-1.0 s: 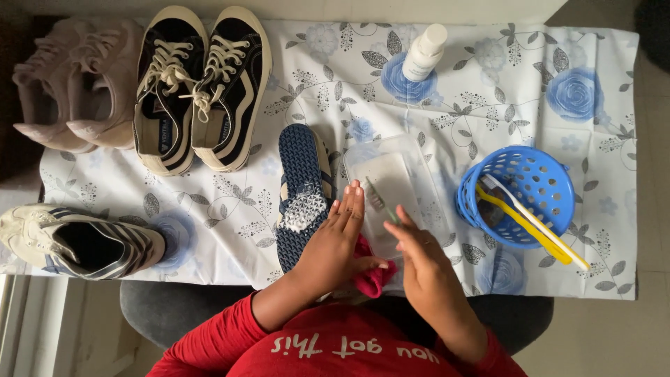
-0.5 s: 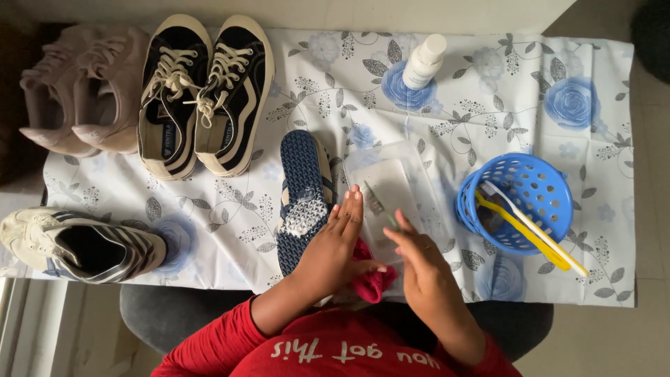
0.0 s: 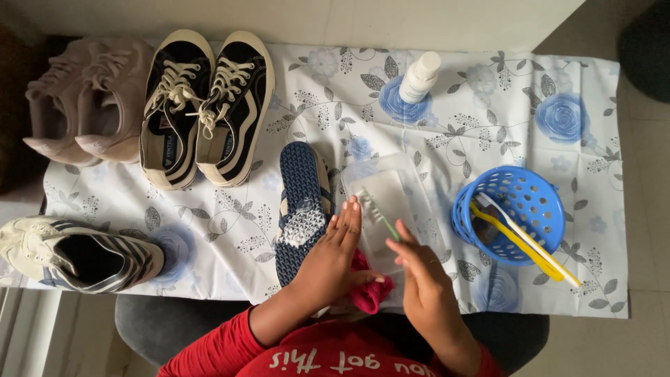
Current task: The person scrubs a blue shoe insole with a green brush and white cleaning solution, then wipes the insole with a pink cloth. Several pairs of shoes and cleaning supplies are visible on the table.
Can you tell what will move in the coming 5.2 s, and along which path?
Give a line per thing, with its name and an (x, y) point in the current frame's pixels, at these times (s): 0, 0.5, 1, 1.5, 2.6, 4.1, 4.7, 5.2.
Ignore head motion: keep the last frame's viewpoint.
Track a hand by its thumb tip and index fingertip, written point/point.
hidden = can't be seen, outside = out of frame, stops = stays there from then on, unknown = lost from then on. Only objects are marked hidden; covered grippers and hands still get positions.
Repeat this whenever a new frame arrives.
green scrubbing brush: (387, 224) (387, 227) (396, 225) (398, 227) (394, 241) (373, 245) (347, 237) (347, 237)
pink cloth: (368, 287) (368, 287) (368, 287) (368, 287) (368, 287) (364, 280) (314, 282) (297, 238)
left hand: (381, 279)/(358, 206) (383, 280)/(357, 206) (383, 280)/(356, 206) (381, 280)/(356, 206) (357, 259)/(338, 197) (369, 302)/(364, 294) (302, 263)/(307, 260) (300, 247)/(289, 219)
right hand: (407, 263)/(391, 241) (408, 263)/(387, 243) (417, 259)/(398, 244) (419, 258)/(399, 244) (439, 278)/(433, 276) (387, 283)/(377, 269) (330, 266)/(322, 247) (309, 255)/(296, 229)

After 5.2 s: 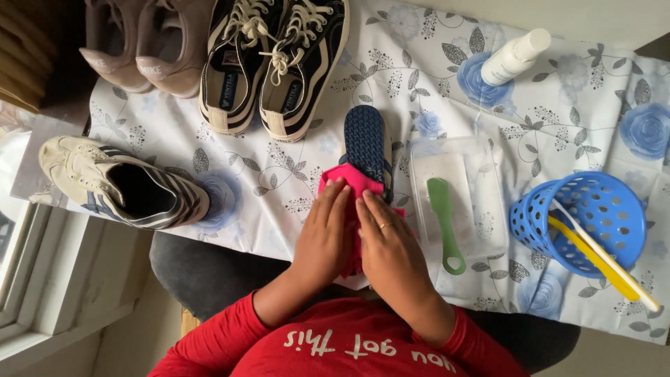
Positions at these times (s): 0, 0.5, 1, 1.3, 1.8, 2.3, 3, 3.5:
pink cloth: (353, 209) (356, 205) (356, 203) (377, 227) (360, 208) (372, 199) (371, 197) (364, 202)
left hand: (353, 219)/(347, 188) (362, 220)/(365, 184) (364, 213)/(364, 208) (385, 247)/(380, 195) (335, 199)/(335, 189) (364, 221)/(354, 183) (357, 214)/(351, 175) (352, 237)/(356, 210)
right hand: (364, 229)/(357, 200) (376, 226)/(372, 193) (380, 219)/(378, 210) (421, 236)/(402, 224) (366, 206)/(353, 182) (372, 215)/(360, 192) (377, 217)/(361, 188) (358, 195)/(362, 161)

